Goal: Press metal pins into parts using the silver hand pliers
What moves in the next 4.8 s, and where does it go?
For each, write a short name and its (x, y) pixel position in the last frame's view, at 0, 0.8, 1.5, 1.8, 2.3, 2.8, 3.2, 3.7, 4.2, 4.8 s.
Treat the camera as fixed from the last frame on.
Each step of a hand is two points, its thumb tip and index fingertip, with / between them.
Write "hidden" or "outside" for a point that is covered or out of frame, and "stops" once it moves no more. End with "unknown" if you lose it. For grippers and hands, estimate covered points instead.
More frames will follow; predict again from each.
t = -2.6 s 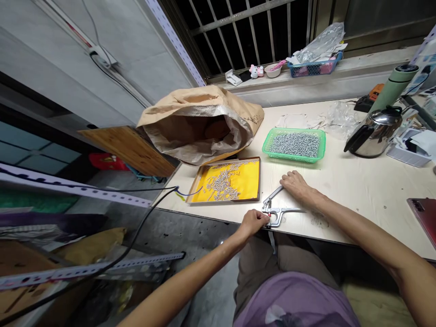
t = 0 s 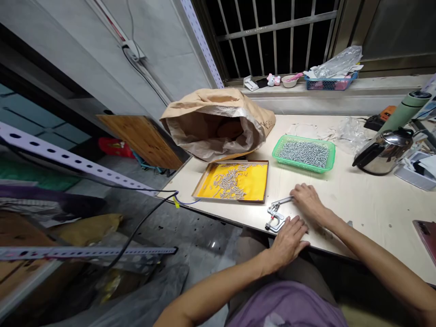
left hand: (307, 242)/(309, 228) (240, 188)/(239, 193) (254, 214)/(257, 218) (253, 217)/(257, 218) (254, 213)/(254, 217) (274, 219)/(267, 222) (275, 220)/(267, 223) (274, 226)/(269, 226) (273, 225)/(268, 226) (285, 227)/(292, 207)
right hand: (291, 199)/(291, 201) (289, 142)/(289, 137) (287, 214)/(283, 214) (291, 220)/(287, 221) (292, 223)/(289, 222) (293, 226)/(288, 222) (294, 225)/(288, 221) (289, 231)/(288, 203) (290, 227)/(289, 199) (297, 229)/(295, 204)

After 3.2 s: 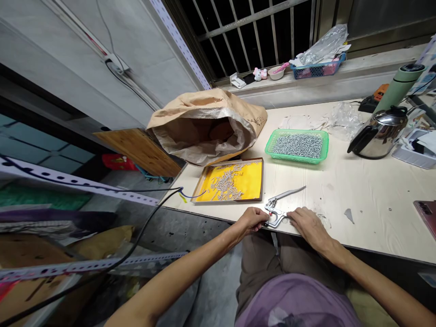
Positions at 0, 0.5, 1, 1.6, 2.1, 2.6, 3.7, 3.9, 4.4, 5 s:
silver hand pliers: (277, 212) (276, 212) (276, 212) (284, 210) (286, 210) (277, 213) (269, 210) (269, 210) (275, 212) (276, 211)
left hand: (274, 216)/(267, 219) (273, 222)/(268, 222) (272, 221)/(267, 222) (284, 221)/(289, 201) (291, 213)/(289, 210) (303, 232)/(306, 218) (236, 173)/(238, 175) (235, 173)/(235, 177) (265, 211)/(266, 215) (269, 217)/(265, 224)
right hand: (293, 218)/(287, 215) (289, 224)/(285, 198) (289, 221)/(286, 194) (296, 222)/(292, 198) (298, 213)/(298, 214) (301, 194)/(300, 196) (286, 132)/(284, 130) (283, 165)/(279, 164) (290, 219)/(287, 215) (292, 218)/(288, 216)

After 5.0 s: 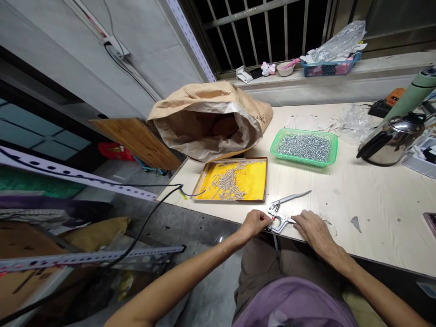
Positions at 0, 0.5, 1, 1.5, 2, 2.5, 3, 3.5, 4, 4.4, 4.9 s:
silver hand pliers: (280, 215) (280, 216) (280, 215) (290, 213) (287, 213) (278, 217) (274, 216) (275, 216) (278, 215) stops
small metal pin: (272, 220) (272, 219) (272, 218) hidden hidden hidden (259, 194) hidden hidden hidden hidden
small metal pin: hidden hidden hidden hidden hidden hidden hidden hidden (264, 203) (272, 216) (271, 220)
left hand: (272, 220)/(268, 227) (272, 221)/(267, 227) (273, 219)/(269, 221) (295, 222)/(296, 206) (295, 220)/(297, 211) (309, 241)/(313, 229) (283, 215)/(285, 208) (234, 173)/(234, 177) (258, 200)/(259, 201) (272, 217)/(269, 220) (270, 222)/(263, 226)
right hand: (296, 223)/(292, 220) (294, 227)/(292, 200) (296, 222)/(295, 206) (303, 221)/(302, 211) (302, 218)/(302, 209) (288, 203)/(286, 203) (261, 192)/(259, 195) (296, 162)/(292, 157) (294, 218)/(289, 219) (293, 225)/(288, 221) (292, 226)/(290, 221)

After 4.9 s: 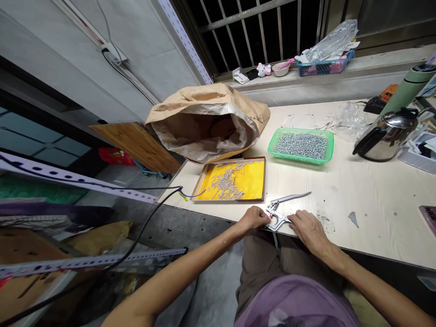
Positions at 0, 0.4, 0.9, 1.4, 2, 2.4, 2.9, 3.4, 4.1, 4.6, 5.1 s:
silver hand pliers: (278, 214) (278, 214) (278, 212) (288, 209) (279, 211) (277, 213) (281, 214) stops
small metal pin: hidden hidden hidden hidden hidden hidden hidden hidden (251, 186) (244, 185) (242, 190)
left hand: (269, 220)/(263, 224) (269, 220)/(267, 223) (277, 219)/(276, 209) (292, 218)/(293, 207) (302, 224)/(306, 213) (306, 232)/(309, 222) (275, 204)/(278, 198) (241, 191)/(242, 193) (255, 185)/(252, 188) (247, 186)/(244, 188) (248, 192)/(244, 193)
right hand: (291, 223)/(289, 219) (290, 224)/(289, 196) (289, 219)/(285, 198) (300, 216)/(300, 207) (303, 198)/(303, 197) (276, 209)/(275, 209) (271, 154)/(267, 155) (287, 191)/(281, 190) (254, 183)/(249, 184) (246, 183)/(245, 185) (244, 187)/(242, 191)

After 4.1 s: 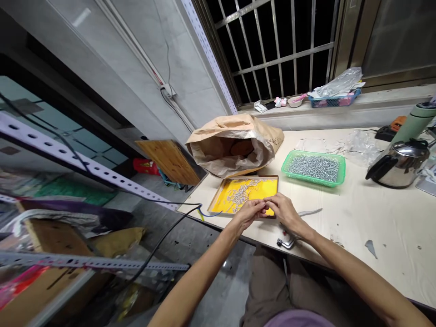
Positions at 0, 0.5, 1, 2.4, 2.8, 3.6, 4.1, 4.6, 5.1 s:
silver hand pliers: (292, 233) (292, 233) (292, 233) (290, 232) (288, 234) (292, 233) (301, 233) (301, 234) (288, 230)
small metal pin: (264, 203) (258, 201) (256, 205) (282, 235) (282, 237) hidden hidden hidden hidden
left hand: (268, 202)/(265, 205) (262, 202)/(258, 204) (261, 208)/(257, 209) (282, 237)/(277, 242) (286, 241)/(276, 242) (288, 238)/(289, 230) (302, 239)/(307, 225) (302, 235)/(303, 233) (310, 252)/(316, 243)
right hand: (268, 200)/(263, 200) (260, 199)/(259, 201) (258, 203)/(256, 207) (309, 241)/(305, 241) (305, 246)/(303, 222) (307, 241)/(299, 220) (312, 247)/(312, 227) (314, 235)/(315, 228) (312, 212)/(313, 215)

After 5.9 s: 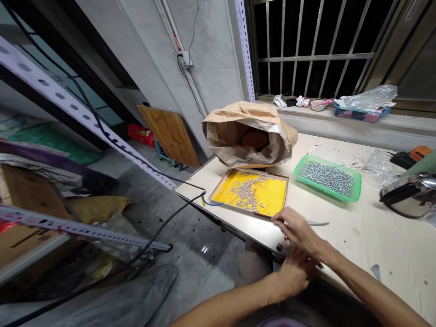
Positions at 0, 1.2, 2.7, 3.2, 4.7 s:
silver hand pliers: (290, 240) (301, 240) (301, 239) (312, 241) (298, 240)
left hand: (315, 270)/(320, 258) (293, 241)/(290, 247) (295, 244)/(294, 243) (313, 246)/(316, 229) (319, 268)/(325, 250)
right hand: (277, 220)/(274, 221) (315, 244)/(313, 248) (316, 247)/(314, 232) (320, 249)/(318, 232) (287, 243)/(289, 246)

